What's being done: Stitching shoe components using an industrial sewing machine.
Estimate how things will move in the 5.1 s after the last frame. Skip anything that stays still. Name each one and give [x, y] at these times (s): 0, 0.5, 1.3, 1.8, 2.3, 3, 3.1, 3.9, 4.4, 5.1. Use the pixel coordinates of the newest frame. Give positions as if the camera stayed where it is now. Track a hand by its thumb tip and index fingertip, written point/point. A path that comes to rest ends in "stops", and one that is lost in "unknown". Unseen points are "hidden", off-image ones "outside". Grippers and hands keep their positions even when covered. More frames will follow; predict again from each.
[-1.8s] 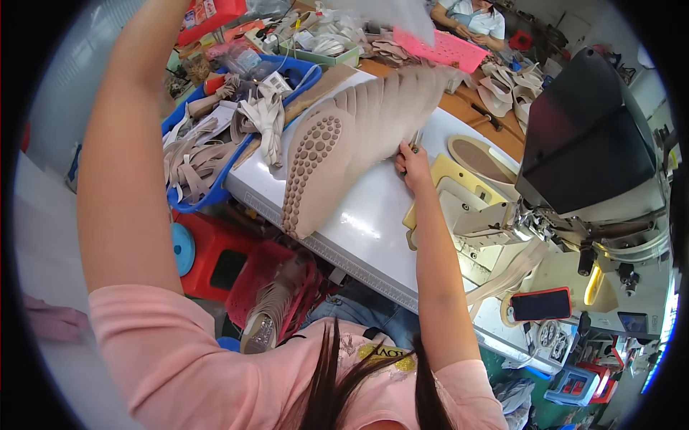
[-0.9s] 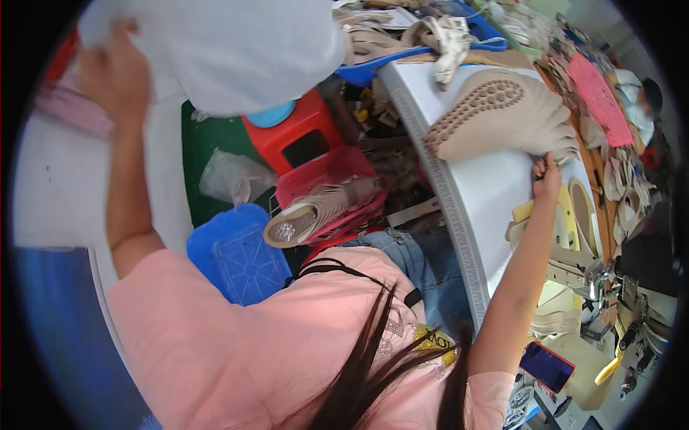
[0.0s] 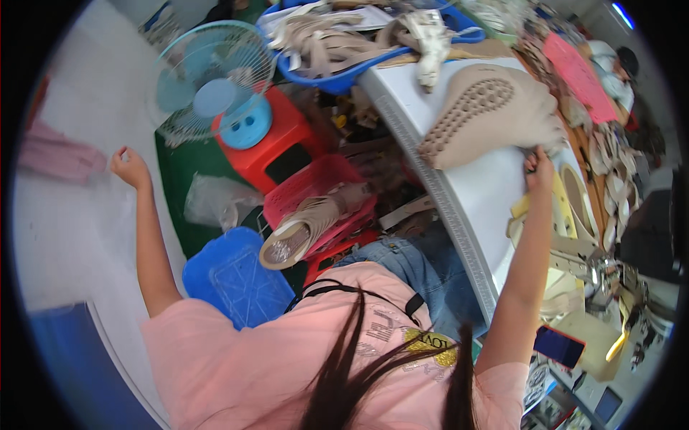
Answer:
stack of beige shoe uppers: [493, 113] [495, 115] [481, 72] [478, 77] [505, 87] stops
thread snips: [534, 159] [536, 147] [511, 117] [551, 290] hidden hidden hidden [584, 287] [530, 334] [534, 428]
beige studded shoe upper: [472, 116] [476, 115] [468, 74] [474, 85] [510, 171] [496, 168] [496, 169] [521, 289] [557, 297] [538, 306]
long beige strip: hidden hidden hidden hidden hidden hidden hidden [550, 293] [534, 309] [522, 405]
left hand: [129, 153]/[124, 153] [462, 126]/[444, 93] [457, 91]/[434, 53] [434, 105]/[428, 49] [499, 162]/[501, 128] [496, 167]/[503, 135] [496, 170]/[505, 137] [507, 280]/[530, 246] [570, 288]/[559, 300] [558, 300]/[554, 299]
right hand: [538, 144]/[537, 150] [544, 133]/[538, 140] [501, 114]/[501, 116] [543, 284]/[540, 284] [575, 282]/[576, 282] [570, 270]/[572, 275] [571, 271]/[571, 274] [579, 280]/[580, 282] [534, 318]/[532, 319] outside/[511, 429]

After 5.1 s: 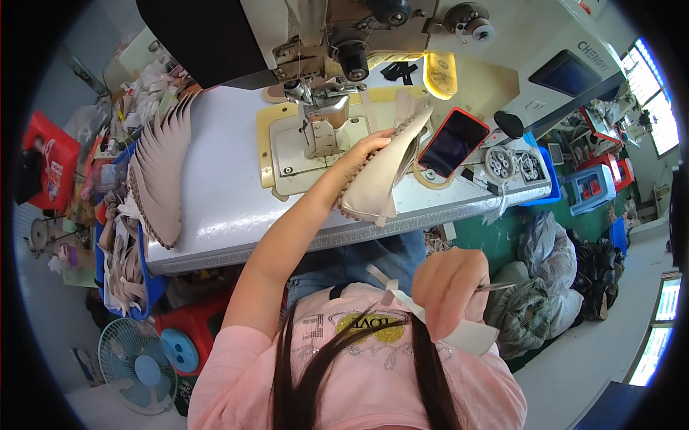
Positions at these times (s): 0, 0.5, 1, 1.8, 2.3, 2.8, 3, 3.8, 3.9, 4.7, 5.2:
thread snips: [491, 287] hidden hidden [532, 196] [452, 179] [429, 157] [404, 83] [346, 152] [336, 164] [353, 128] [353, 126]
beige studded shoe upper: [385, 170] [329, 252] [360, 232] [396, 130] [385, 159] [370, 222] [355, 228] [273, 191] [271, 185] [288, 149] [288, 147]
long beige strip: [415, 309] [464, 285] [474, 327] [513, 258] [428, 198] [400, 148] [374, 139] [327, 202] [325, 216] [327, 226] [326, 225]
left hand: [388, 141]/[398, 136] [336, 255]/[359, 257] [375, 228]/[386, 227] [398, 113]/[400, 94] [349, 151]/[373, 124] [331, 226]/[362, 188] [325, 225]/[348, 203] [239, 173]/[254, 156] [239, 165]/[252, 149] [254, 118]/[269, 112] [257, 109]/[270, 103]
right hand: [465, 333]/[446, 333] [520, 270]/[505, 256] [597, 337]/[576, 358] [507, 190]/[508, 187] [437, 180]/[425, 181] [399, 153]/[395, 155] [389, 87]/[394, 89] [320, 156]/[318, 160] [317, 172]/[312, 179] [320, 130]/[322, 144] [321, 130]/[320, 140]

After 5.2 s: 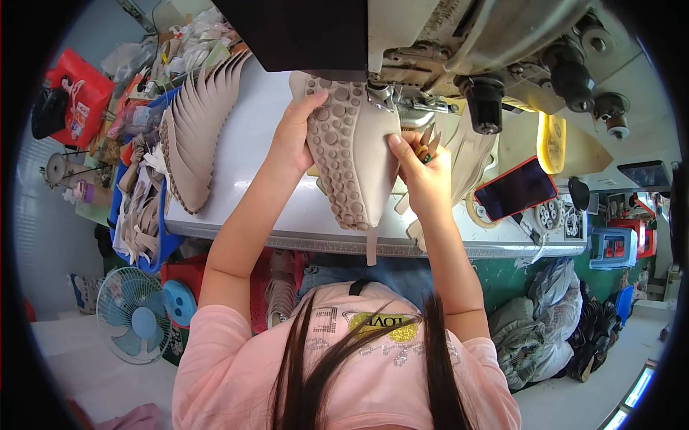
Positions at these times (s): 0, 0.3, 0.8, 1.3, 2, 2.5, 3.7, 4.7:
thread snips: [428, 144] [431, 153] [419, 219] [417, 193] [418, 159] [411, 165] [411, 161] [422, 182]
beige studded shoe upper: [350, 145] [353, 147] [372, 165] [375, 148] [374, 133] [386, 132] [399, 143] [372, 160]
long beige strip: [372, 243] [370, 245] [392, 236] [399, 217] [395, 164] hidden [391, 179] hidden
left hand: [322, 92]/[337, 87] [325, 92]/[338, 90] [356, 213]/[363, 210] [353, 190]/[372, 189] [363, 164]/[379, 141] [371, 161]/[371, 125] [374, 109]/[361, 94] [365, 105]/[359, 75]
right hand: [392, 139]/[388, 147] [400, 149]/[395, 158] [394, 211]/[394, 204] [393, 189]/[390, 181] [395, 158]/[389, 146] [393, 161]/[390, 154] [391, 160]/[381, 145] [392, 180]/[383, 176]

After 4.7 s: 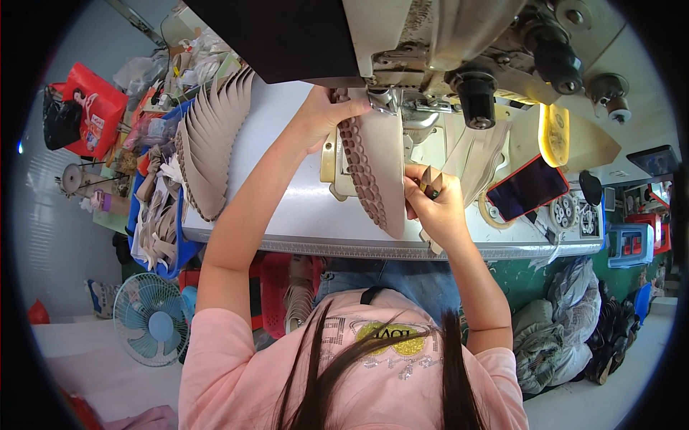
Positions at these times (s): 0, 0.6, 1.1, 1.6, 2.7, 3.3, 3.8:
thread snips: [432, 184] [434, 146] [474, 152] hidden [502, 117] [501, 174] outside
beige studded shoe upper: [374, 161] [369, 140] [384, 145] [310, 99] [345, 82] stops
beige studded shoe upper: hidden hidden hidden hidden [202, 164] [208, 162] [190, 179]
long beige strip: hidden hidden [435, 190] [438, 180] [436, 151] [414, 259] [165, 333]
left hand: [372, 109]/[365, 80] [363, 62]/[362, 50] [358, 92]/[355, 76] [317, 100]/[322, 98] [186, 162]/[172, 156] [204, 155]/[185, 146] [185, 170]/[149, 161]
right hand: [402, 183]/[393, 179] [408, 140]/[394, 138] [453, 149]/[447, 146] [467, 117]/[476, 120] [480, 104]/[481, 110] [388, 290]/[382, 278] unknown

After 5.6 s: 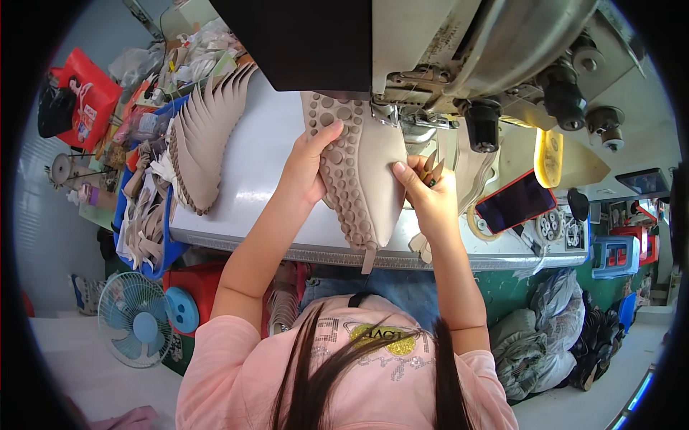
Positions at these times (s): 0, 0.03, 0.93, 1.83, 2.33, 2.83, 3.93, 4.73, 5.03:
thread snips: [433, 170] [432, 170] [421, 214] [421, 182] [416, 179] [413, 175] [415, 198] [421, 163] [436, 172]
beige studded shoe upper: [357, 167] [357, 166] [376, 173] [375, 155] [377, 151] [396, 152] [387, 174] [371, 160] [367, 150]
long beige strip: [369, 258] [369, 258] [393, 246] [399, 206] [402, 193] hidden hidden hidden hidden
left hand: [337, 125]/[345, 120] [337, 124]/[345, 119] [363, 223]/[370, 214] [364, 183]/[377, 174] [378, 179]/[376, 143] [374, 150]/[368, 131] [366, 117]/[353, 87] [365, 81]/[361, 67] [355, 69]/[356, 57]
right hand: [395, 166]/[393, 173] [395, 166]/[393, 173] [398, 210]/[393, 206] [396, 176]/[390, 174] [395, 176]/[391, 165] [395, 173]/[390, 162] [389, 196]/[384, 186] [397, 159]/[388, 157] [409, 161]/[399, 157]

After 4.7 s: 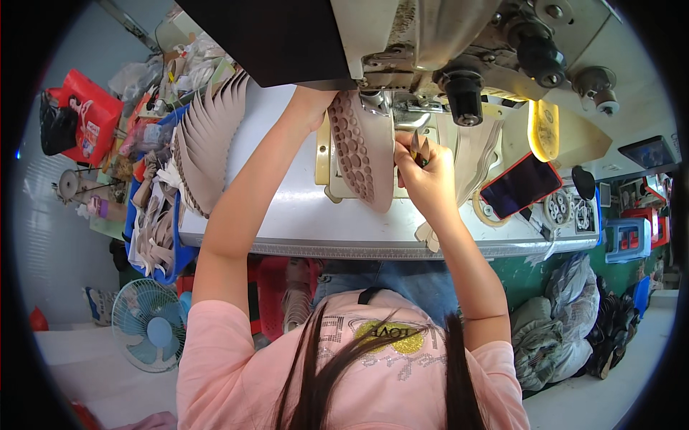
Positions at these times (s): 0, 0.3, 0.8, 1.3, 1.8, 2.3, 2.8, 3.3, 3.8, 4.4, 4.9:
thread snips: [419, 150] [435, 158] [477, 135] [485, 139] [493, 142] [502, 147] [483, 184] [494, 208] [549, 407] [578, 300] [417, 192]
beige studded shoe upper: [363, 148] [359, 139] [371, 150] [327, 92] stops
beige studded shoe upper: hidden hidden hidden hidden hidden [200, 167] [336, 222] [447, 186] [449, 181] [427, 219] [330, 183]
long beige strip: hidden hidden hidden hidden hidden [469, 140] [469, 152] [485, 208] [497, 317] [494, 309] [381, 224]
left hand: [356, 74]/[352, 60] [347, 63]/[347, 51] [367, 164]/[352, 132] [316, 76]/[320, 77] [216, 130]/[214, 129] [193, 151]/[177, 147] [328, 225]/[326, 185] [461, 158]/[463, 156] [458, 155]/[456, 148] [410, 223]/[435, 178] [304, 165]/[313, 139]
right hand: [394, 148]/[385, 147] [406, 149]/[397, 146] [466, 137]/[467, 138] [466, 120]/[470, 119] [469, 118]/[471, 115] [487, 127]/[487, 126] [478, 163]/[480, 168] [478, 194]/[481, 189] [515, 400]/[509, 404] [553, 269]/[551, 259] [382, 191]/[377, 198]

